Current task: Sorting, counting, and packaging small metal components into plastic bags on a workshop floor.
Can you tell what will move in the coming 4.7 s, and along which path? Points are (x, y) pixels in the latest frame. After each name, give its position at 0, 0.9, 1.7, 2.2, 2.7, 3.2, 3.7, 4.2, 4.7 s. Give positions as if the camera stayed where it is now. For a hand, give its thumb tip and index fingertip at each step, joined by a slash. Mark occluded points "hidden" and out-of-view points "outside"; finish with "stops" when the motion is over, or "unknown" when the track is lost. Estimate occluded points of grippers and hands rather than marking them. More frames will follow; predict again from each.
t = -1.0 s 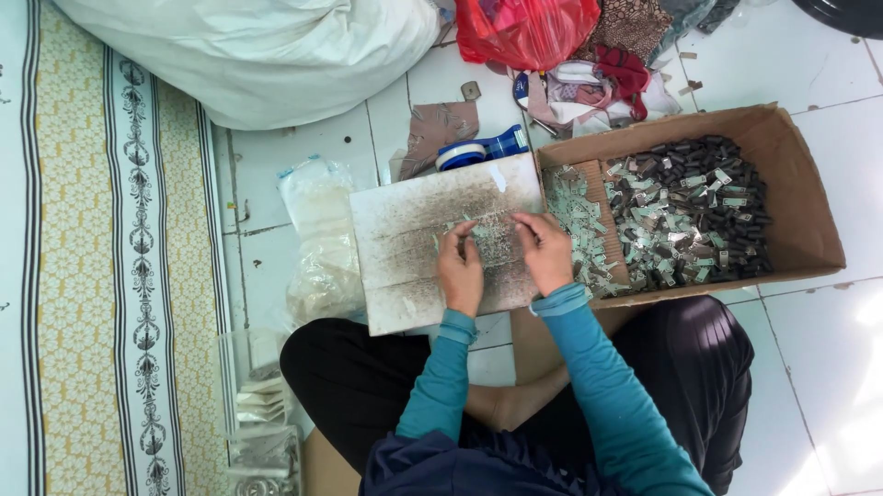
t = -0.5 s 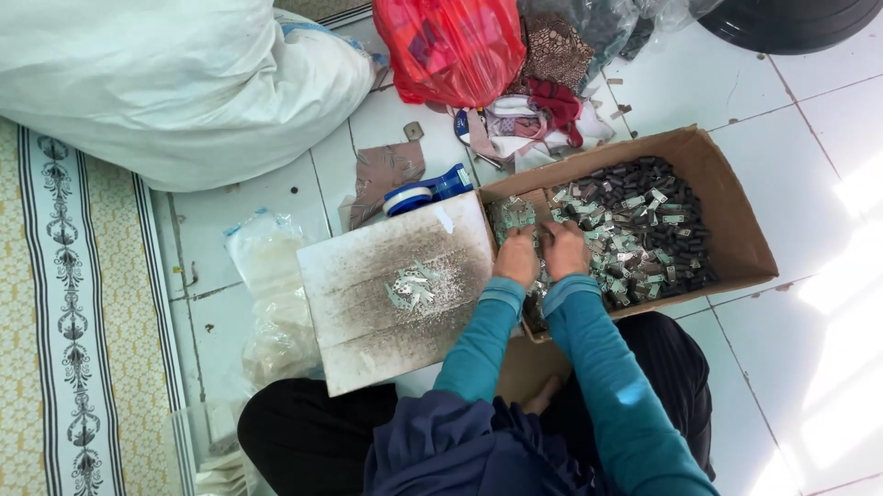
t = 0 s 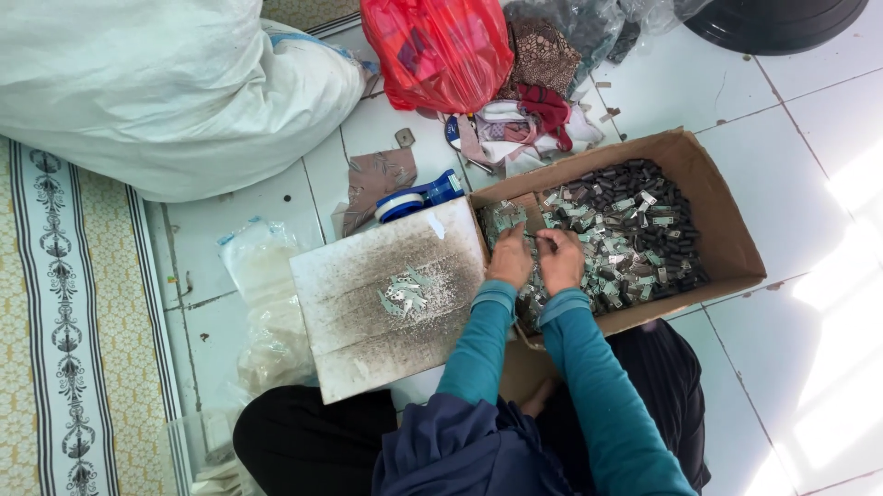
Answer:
small clear plastic bag: hidden hidden hidden hidden hidden hidden (266, 314) (257, 327) (361, 353)
few small silver metal plates: hidden hidden (524, 249) (482, 255) (398, 293) hidden hidden hidden hidden
left hand: (522, 243)/(523, 223) (448, 271)/(456, 252) (514, 246)/(518, 232) (485, 263)/(480, 243) (383, 310)/(373, 283) (292, 341)/(284, 314) (264, 320)/(245, 312) (253, 339)/(242, 307) (325, 381)/(327, 347)
right hand: (537, 241)/(538, 237) (507, 247)/(503, 238) (531, 251)/(532, 251) (493, 265)/(489, 259) (414, 287)/(406, 278) (330, 342)/(314, 322) (324, 340)/(307, 322) (344, 332)/(333, 318) (381, 297)/(383, 292)

